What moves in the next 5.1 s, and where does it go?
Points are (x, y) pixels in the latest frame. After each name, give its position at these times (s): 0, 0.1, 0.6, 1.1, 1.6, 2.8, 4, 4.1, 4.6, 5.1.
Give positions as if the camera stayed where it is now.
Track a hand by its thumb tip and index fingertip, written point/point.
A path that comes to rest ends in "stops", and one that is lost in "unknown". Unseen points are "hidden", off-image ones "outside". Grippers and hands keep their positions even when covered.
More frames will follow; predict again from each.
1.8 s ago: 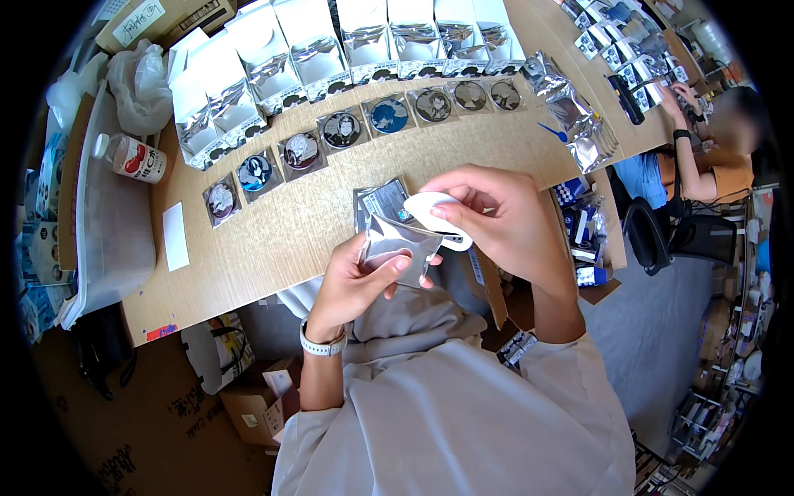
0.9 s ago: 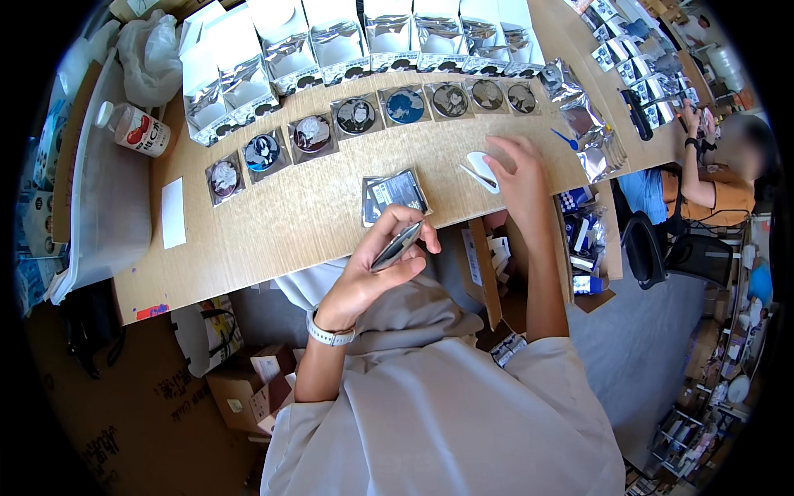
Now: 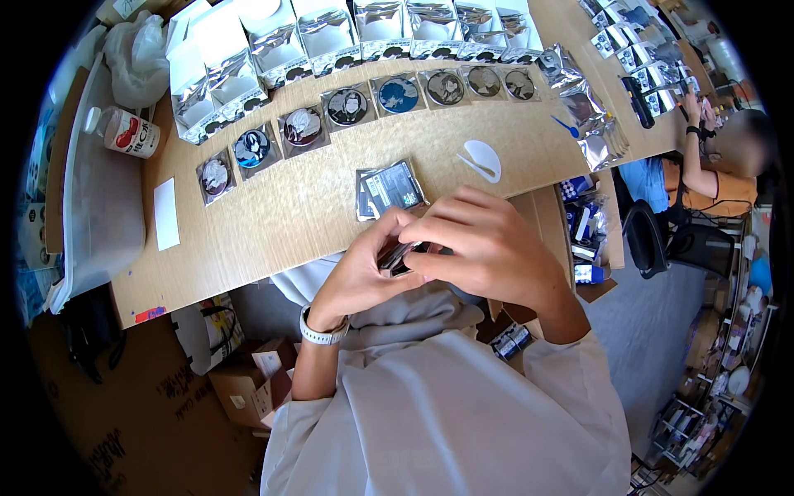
white letter opener: (481, 160) (481, 160) (481, 160) (481, 160) (481, 160) (481, 160) (480, 157) (481, 157) (457, 199) (438, 200)
silver foil pouch: (396, 257) (396, 257) (400, 262) (402, 267) (397, 271) (403, 56) hidden hidden hidden hidden
silver foil pouch: (393, 188) (393, 188) (393, 188) (393, 188) (393, 188) (393, 188) (402, 188) (403, 187) (372, 174) (373, 181)
left hand: (429, 279)/(422, 241) (430, 280)/(422, 241) (433, 286)/(434, 229) (430, 298)/(435, 241) (429, 301)/(435, 241) (384, 230)/(378, 174) (411, 222)/(392, 157) (411, 218)/(395, 159) (387, 192)/(357, 147) (391, 198)/(359, 151)
right hand: (433, 268)/(433, 261) (433, 269)/(428, 261) (430, 262)/(436, 255) (426, 255)/(430, 251) (429, 265)/(432, 256) (420, 55)/(413, 40) (484, 169)/(490, 142) (483, 171)/(490, 140) (456, 194)/(455, 175) (436, 195)/(434, 175)

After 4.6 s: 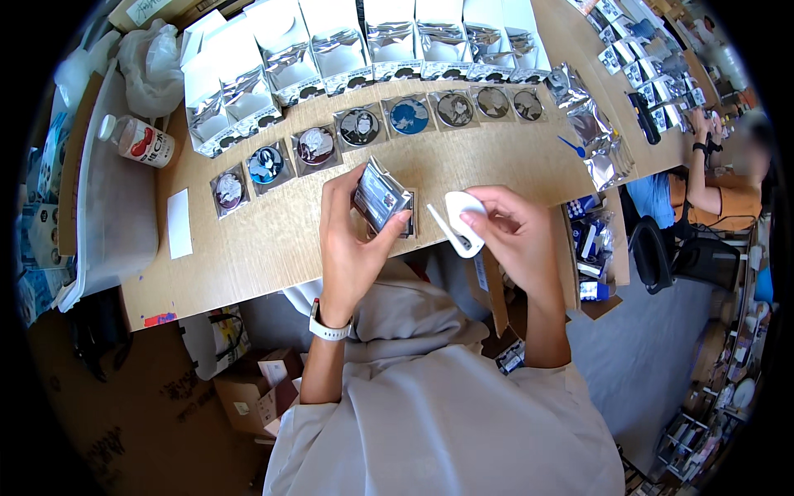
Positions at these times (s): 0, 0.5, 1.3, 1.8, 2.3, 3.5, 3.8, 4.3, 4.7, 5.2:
white letter opener: (462, 223) (443, 224) (438, 204) (443, 211) (446, 202) (444, 204) (438, 201) (489, 163) (501, 181) (502, 178)
silver foil pouch: (381, 196) (382, 202) (404, 218) (409, 221) (415, 227) (417, 233) (418, 236) (415, 255) (400, 254) (388, 270)
left hand: (395, 213)/(366, 168) (399, 218)/(368, 172) (415, 240)/(393, 186) (420, 244)/(400, 188) (421, 248)/(404, 191) (423, 258)/(406, 200) (423, 258)/(404, 204) (420, 287)/(404, 221) (392, 279)/(410, 223) (406, 283)/(412, 248)
right hand: (462, 215)/(461, 197) (442, 217)/(441, 197) (433, 189)/(431, 179) (436, 194)/(432, 189) (444, 186)/(441, 175) (440, 190)/(439, 176) (438, 185)/(436, 172) (490, 153)/(492, 143) (494, 174)/(493, 163) (428, 271)/(417, 267)

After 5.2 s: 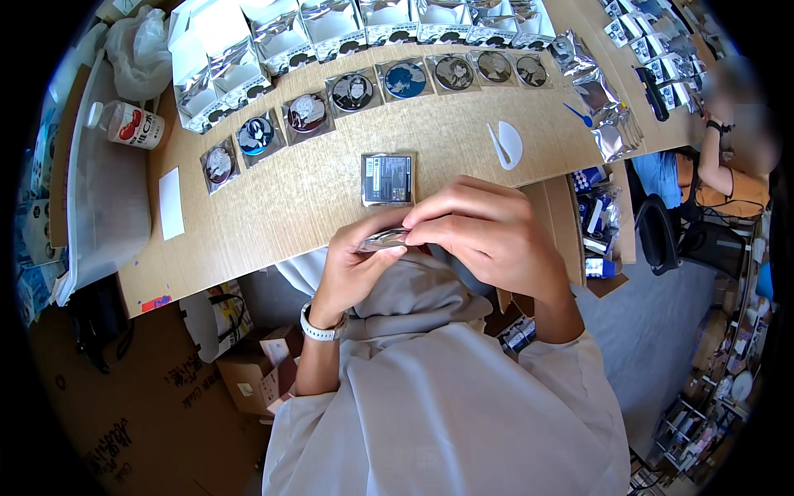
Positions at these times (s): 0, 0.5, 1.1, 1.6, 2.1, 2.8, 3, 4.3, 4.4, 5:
silver foil pouch: (383, 239) (400, 249) (401, 247) (409, 249) (404, 251) (401, 252) (399, 250) (395, 256) (399, 258) (547, 31)
left hand: (404, 253)/(411, 217) (377, 271)/(420, 225) (379, 267)/(416, 221) (374, 256)/(422, 229) (364, 252)/(427, 234) (361, 263)/(421, 232) (360, 262)/(421, 230) (365, 269)/(412, 225) (370, 269)/(415, 224) (392, 225)/(416, 180)
right hand: (427, 240)/(414, 235) (430, 255)/(427, 248) (434, 252)/(438, 248) (434, 239)/(440, 233) (431, 239)/(437, 235) (428, 235)/(431, 233) (428, 238)/(440, 232) (415, 257)/(417, 239) (416, 256)/(415, 237) (567, 44)/(564, 31)

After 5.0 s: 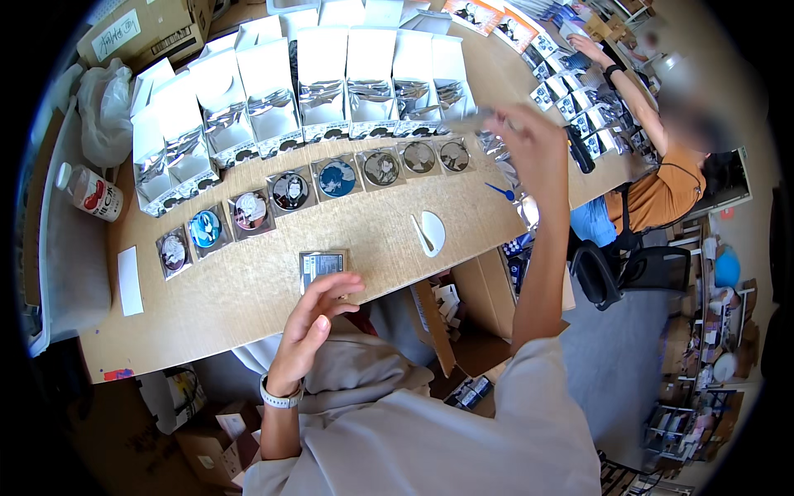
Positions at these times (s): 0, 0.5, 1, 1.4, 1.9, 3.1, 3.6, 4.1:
white letter opener: (429, 233) (429, 233) (430, 232) (423, 233) (366, 297) (341, 307) (423, 231) (416, 238)
silver foil pouch: (466, 122) (455, 100) hidden hidden hidden hidden hidden hidden
silver foil pouch: (324, 269) (324, 269) (331, 276) (321, 268) (314, 266) (357, 335) (317, 327) (316, 330)
left hand: (329, 320)/(349, 276) (335, 316)/(340, 288) (336, 305)/(330, 247) (339, 291)/(313, 240) (336, 286)/(303, 240) (373, 349)/(374, 331) (340, 359)/(345, 304) (351, 335)/(332, 303)
right hand: (484, 132)/(483, 119) (462, 107)/(457, 96) (438, 248)/(443, 216) (426, 243)/(429, 212) (371, 290)/(370, 267) (346, 300)/(339, 284) (425, 223)/(425, 209) (336, 329)/(331, 319)

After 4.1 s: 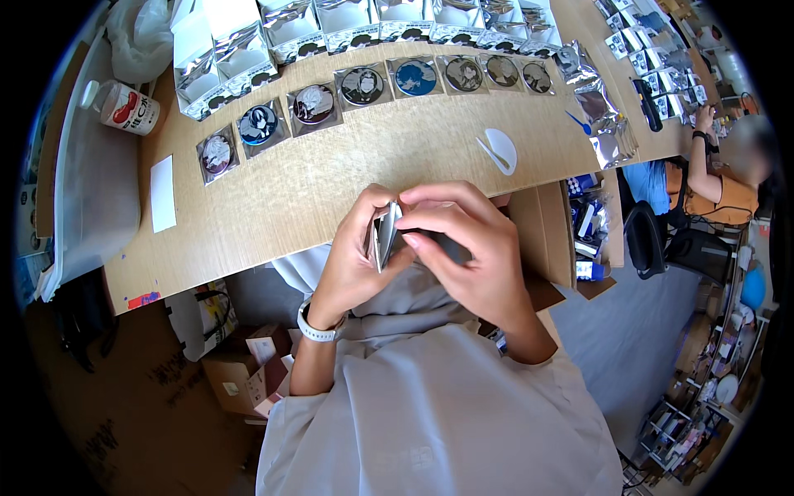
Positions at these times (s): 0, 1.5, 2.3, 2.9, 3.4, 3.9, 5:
silver foil pouch: (385, 236) (386, 237) (397, 230) outside (338, 3) hidden hidden
left hand: (420, 247)/(404, 208) (426, 252)/(378, 207) (422, 244)/(386, 194) (385, 221)/(321, 173) (378, 226)/(335, 177) (392, 231)/(374, 188) (390, 233)/(385, 201)
right hand: (410, 236)/(409, 221) (412, 253)/(424, 245) (395, 254)/(407, 211) outside (371, 11)/outside (535, 117)/(547, 89) (556, 62)/(565, 48)

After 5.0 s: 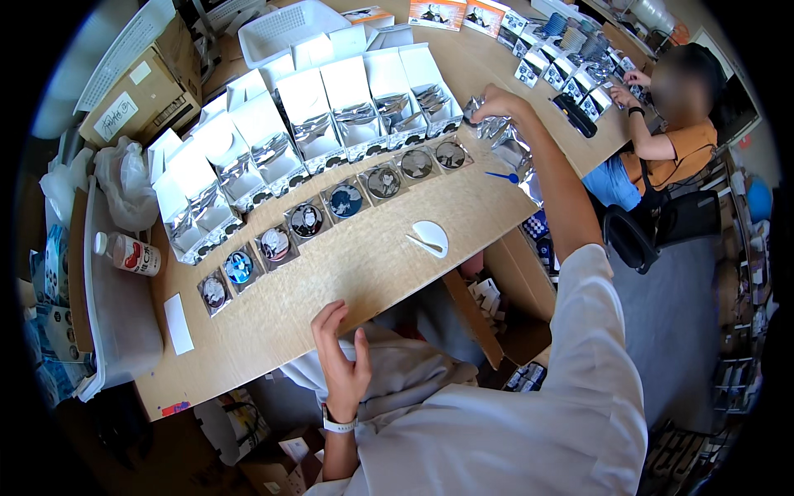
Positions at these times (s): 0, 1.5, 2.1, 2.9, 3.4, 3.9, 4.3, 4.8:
white letter opener: (429, 238) (429, 238) (427, 236) (354, 346) (339, 349) (349, 346) (356, 345) (350, 339)
stack of silver foil pouches: (493, 124) (343, 280) (350, 276) stops
silver foil pouch: hidden hidden (312, 301) (294, 312) (303, 320) (333, 347) (364, 359) (396, 370)
left hand: (359, 331)/(345, 308) (351, 305)/(315, 245) (336, 322)/(308, 270) (314, 330)/(277, 292) (326, 333)/(283, 298) (355, 357)/(331, 317) (381, 368)/(381, 359) (408, 379)/(406, 361)
right hand: (476, 122)/(483, 102) (369, 278)/(330, 285) (434, 248)/(425, 217) (355, 340)/(351, 321) (339, 340)/(334, 318) (353, 341)/(343, 328) (358, 346)/(349, 333) (352, 328)/(344, 313)

